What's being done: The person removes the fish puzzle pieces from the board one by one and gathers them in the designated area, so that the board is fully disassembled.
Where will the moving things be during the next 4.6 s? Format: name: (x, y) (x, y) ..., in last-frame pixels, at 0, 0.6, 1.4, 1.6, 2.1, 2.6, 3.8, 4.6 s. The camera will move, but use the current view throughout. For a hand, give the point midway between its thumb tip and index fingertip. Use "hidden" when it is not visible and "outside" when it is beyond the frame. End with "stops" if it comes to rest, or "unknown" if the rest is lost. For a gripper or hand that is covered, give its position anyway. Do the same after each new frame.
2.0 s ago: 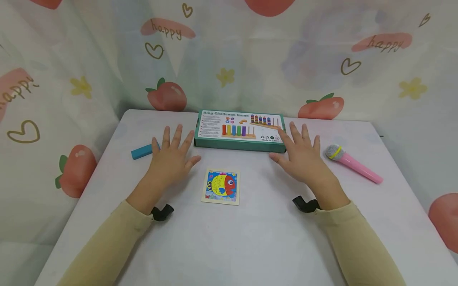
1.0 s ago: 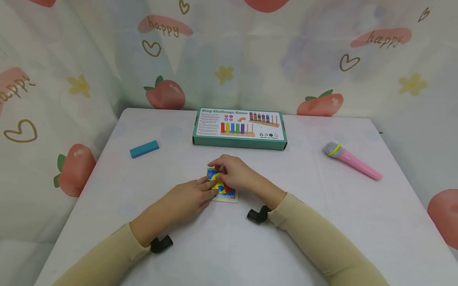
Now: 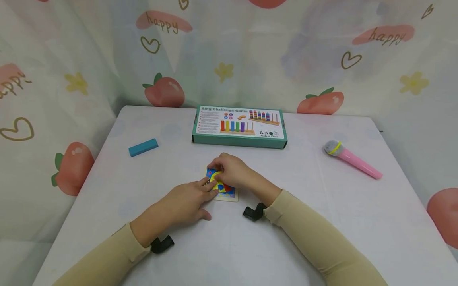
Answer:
blue and yellow corner puzzle piece: (211, 172) (212, 172) (211, 172) (211, 172) (211, 172) (212, 172) (212, 172) (245, 167)
right hand: (220, 173) (220, 172) (219, 172) (219, 172) (220, 172) (219, 172) (221, 167) (252, 160)

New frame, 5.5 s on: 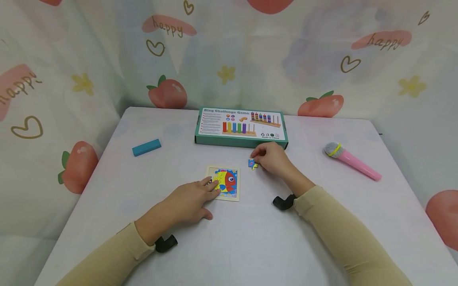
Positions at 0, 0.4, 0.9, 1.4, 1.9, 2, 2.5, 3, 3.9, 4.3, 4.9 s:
right hand: (260, 158) (260, 159) (243, 165) (227, 176) (228, 175) (228, 174) (228, 173) (227, 174) (227, 174) (227, 175) (229, 170)

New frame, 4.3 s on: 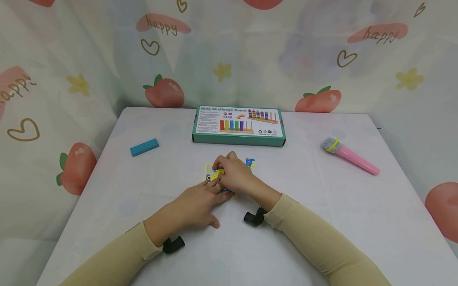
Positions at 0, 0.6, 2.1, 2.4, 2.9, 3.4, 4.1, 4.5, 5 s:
yellow and red edge puzzle piece: (220, 172) (222, 168) (261, 162) (271, 163) stops
right hand: (225, 173) (227, 168) (271, 158) (280, 160) (282, 161) (282, 161) (251, 169) (235, 175) (236, 177)

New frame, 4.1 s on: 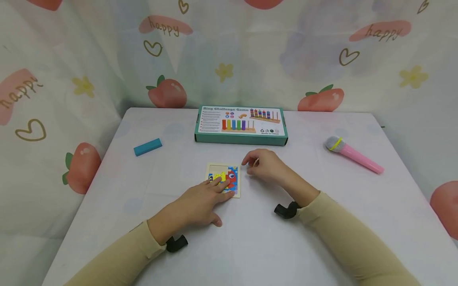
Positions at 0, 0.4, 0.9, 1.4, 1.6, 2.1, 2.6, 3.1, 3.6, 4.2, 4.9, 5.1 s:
blue and red corner puzzle piece: (233, 171) (233, 172) (233, 172) (233, 170) (233, 170) (233, 169) (236, 166) (261, 165) (293, 164) (303, 164) stops
right hand: (253, 168) (237, 174) (238, 176) (238, 176) (238, 175) (236, 172) (241, 168) (267, 166) (297, 165) (306, 166) (306, 166) (299, 164)

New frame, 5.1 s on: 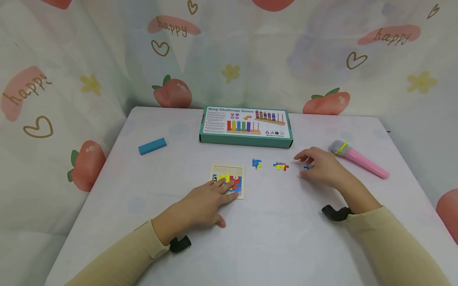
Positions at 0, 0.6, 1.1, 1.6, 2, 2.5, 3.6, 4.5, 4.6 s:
right hand: (304, 166) (253, 168) (229, 171) (228, 174) (227, 175) (227, 175) (226, 176) stops

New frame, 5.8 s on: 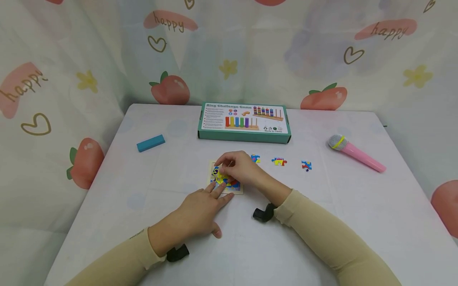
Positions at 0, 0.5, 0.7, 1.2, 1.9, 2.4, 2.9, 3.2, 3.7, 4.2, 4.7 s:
fish tail puzzle piece: (218, 171) (241, 167) (253, 171) (256, 174) (254, 175) hidden hidden hidden hidden hidden hidden
yellow fish body puzzle piece: (225, 179) (225, 179) (225, 179) (225, 179) (225, 179) (225, 176) (225, 175) (225, 174) (225, 173) (227, 171) (241, 170)
right hand: (226, 168) (249, 163) (259, 168) (262, 171) (253, 166) (231, 171) (231, 176) (231, 175) (231, 172) (234, 170) (249, 167)

